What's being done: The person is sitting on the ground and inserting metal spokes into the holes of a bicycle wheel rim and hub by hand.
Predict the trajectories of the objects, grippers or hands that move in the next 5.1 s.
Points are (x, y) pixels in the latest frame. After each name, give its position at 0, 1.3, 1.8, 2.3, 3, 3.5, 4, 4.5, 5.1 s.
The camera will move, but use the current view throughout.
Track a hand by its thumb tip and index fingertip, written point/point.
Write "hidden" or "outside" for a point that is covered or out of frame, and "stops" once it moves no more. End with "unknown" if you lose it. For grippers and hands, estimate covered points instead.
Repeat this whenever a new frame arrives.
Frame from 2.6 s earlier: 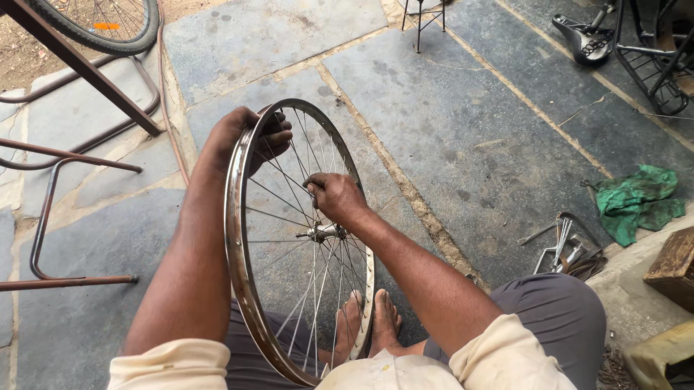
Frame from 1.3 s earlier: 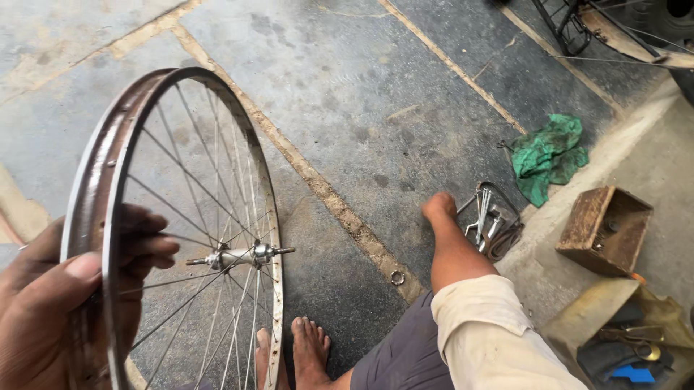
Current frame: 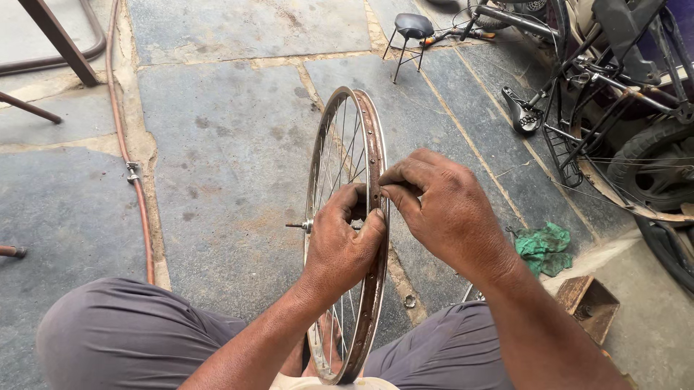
spoked bicycle wheel with rusty rim: (345, 230) (354, 230) (355, 230) (357, 229) (354, 227) (349, 227) (346, 217) (343, 200) (334, 196)
round metal spoke wrench: (410, 302) (410, 302) (410, 302) (410, 302) (410, 302) (410, 302) (410, 302) (399, 278) (384, 244)
left hand: (377, 215)/(377, 198) (374, 203)/(381, 197) (369, 198)/(375, 193) (369, 195)/(376, 187) (355, 187)/(366, 177) (361, 186)/(370, 172) (356, 178)/(366, 169) (341, 165)/(350, 155) (331, 164)/(340, 147)
right hand: (385, 192)/(387, 183) (384, 195)/(390, 186) (383, 193)/(390, 185) (388, 207)/(387, 188) (375, 189)/(373, 174) (366, 201)/(352, 172) (419, 178)/(417, 168) (397, 286)/(406, 283) (381, 260)/(390, 266)

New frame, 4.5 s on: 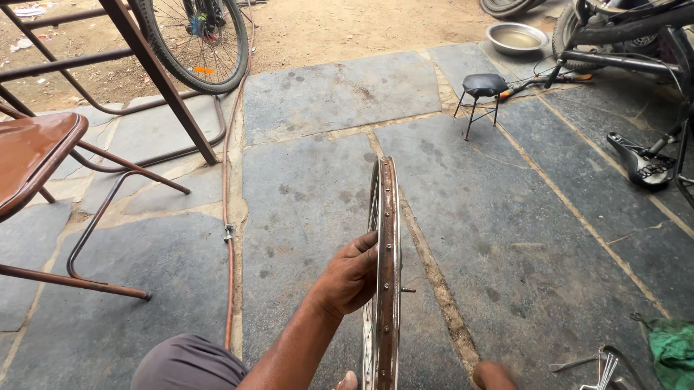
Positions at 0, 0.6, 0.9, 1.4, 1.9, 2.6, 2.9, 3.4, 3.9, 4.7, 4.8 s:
spoked bicycle wheel with rusty rim: (384, 284) (374, 279) (375, 287) (373, 302) (372, 310) (345, 315) (339, 313) (344, 310) (358, 302) (367, 307) (367, 306)
round metal spoke wrench: (463, 370) (444, 326) (436, 307) (437, 283) (427, 281) (369, 295) (350, 296) (337, 287) (353, 268) (374, 271) (371, 274)
left hand: (382, 248)/(393, 237) (372, 247)/(382, 229) (372, 249)/(384, 237) (368, 266)/(380, 251) (379, 269)/(394, 274) (317, 264)/(332, 272) (309, 261)/(321, 265) (320, 257)/(322, 242) (340, 235)/(339, 223) (362, 239)/(362, 225) (361, 240)/(361, 226)
right hand: (468, 379)/(481, 376) (447, 343)/(458, 352) (430, 287)/(431, 299) (416, 287)/(430, 273) (409, 279)/(424, 265) (367, 298)/(371, 281) (353, 302)/(357, 284) (348, 281)/(343, 271) (363, 248)/(356, 242) (359, 264)/(367, 242) (375, 257)/(373, 247)

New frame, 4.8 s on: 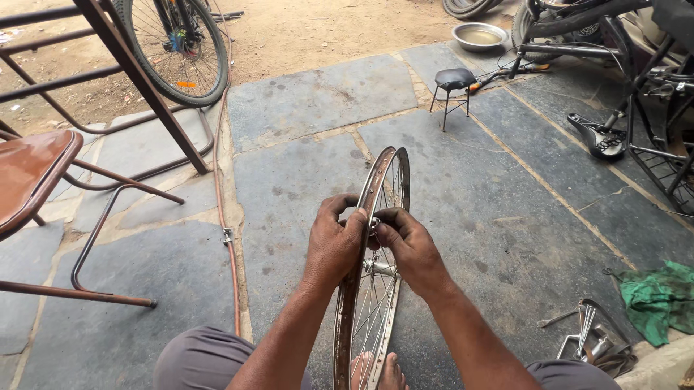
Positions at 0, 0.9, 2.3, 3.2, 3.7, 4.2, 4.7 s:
spoked bicycle wheel with rusty rim: (371, 269) (385, 270) (395, 268) (398, 265) stops
left hand: (360, 211)/(358, 202) (382, 214)/(381, 205) (390, 195)/(390, 190) (396, 194)/(397, 193) (401, 197)/(399, 188) (399, 196)/(399, 191) (405, 199)/(406, 194)
right hand: (374, 225)/(370, 219) (384, 237)/(380, 216) (396, 215)/(407, 207) (406, 218)/(400, 208) (411, 220)/(395, 204) (404, 219)/(414, 216) (419, 225)/(406, 209)

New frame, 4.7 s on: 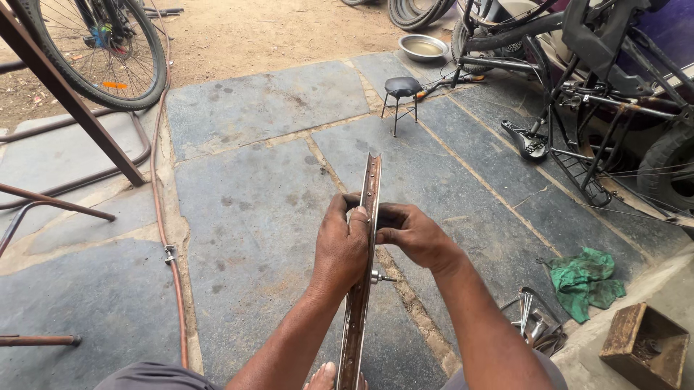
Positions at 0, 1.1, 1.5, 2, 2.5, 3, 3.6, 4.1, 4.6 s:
spoked bicycle wheel with rusty rim: (360, 276) (360, 279) (348, 277) (346, 271) (341, 275) (342, 282) (349, 285) (343, 281) (339, 282)
left hand: (359, 208)/(360, 202) (364, 220)/(363, 209) (351, 214)/(346, 202) (348, 208)/(345, 197) (337, 210)/(335, 198) (344, 214)/(340, 202) (356, 223)/(356, 217) (342, 219)/(343, 217) (337, 221)/(338, 216)
right hand: (374, 233)/(361, 217) (358, 226)/(378, 229) (356, 242)/(357, 232) (348, 231)/(353, 223) (344, 236)/(350, 228) (346, 242)/(355, 236) (347, 260)/(366, 243) (366, 256)/(377, 246) (355, 229)/(339, 223)

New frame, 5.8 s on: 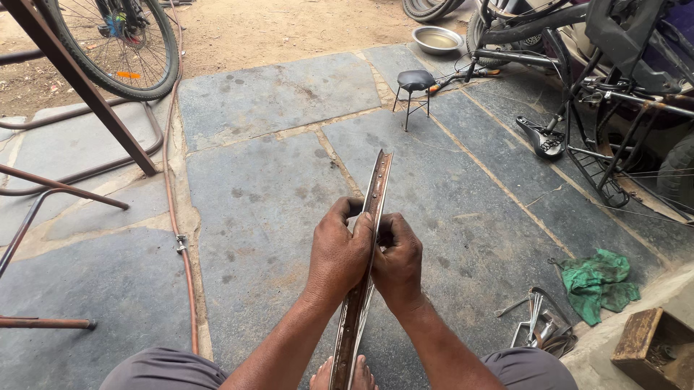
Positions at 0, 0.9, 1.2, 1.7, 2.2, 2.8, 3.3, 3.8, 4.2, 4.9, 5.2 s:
spoked bicycle wheel with rusty rim: (361, 273) (352, 271) (357, 271) (356, 274) (357, 276) (358, 272) (337, 274) stops
round metal spoke wrench: hidden hidden hidden hidden hidden hidden (372, 243) (366, 244) (365, 244) (355, 250) (355, 250)
left hand: (365, 215)/(365, 210) (351, 213)/(352, 210) (361, 215)/(362, 211) (356, 220)/(358, 216) (358, 228)/(359, 221) (361, 221)/(362, 216) (323, 216)/(324, 214) (325, 222)/(328, 216) stops
right hand: (362, 233)/(374, 233) (354, 236)/(364, 217) (357, 230)/(371, 229) (367, 244)/(368, 236) (373, 252)/(356, 231) (355, 246)/(364, 242) (357, 257)/(370, 243) (345, 257)/(364, 244) (352, 258)/(366, 245) (338, 263)/(354, 250) (336, 262)/(354, 250)

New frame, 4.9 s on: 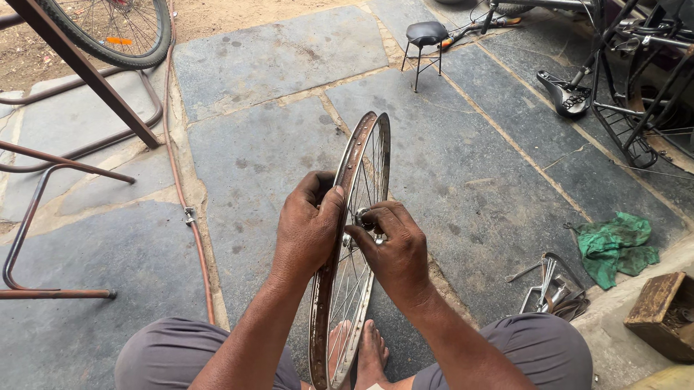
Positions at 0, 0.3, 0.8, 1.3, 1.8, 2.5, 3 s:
right hand: (347, 233)/(363, 219) (345, 231)/(363, 219) (351, 232)/(364, 215) (348, 232)/(365, 224) (356, 226)/(356, 212) (339, 208)/(360, 204) (365, 206)/(368, 204)

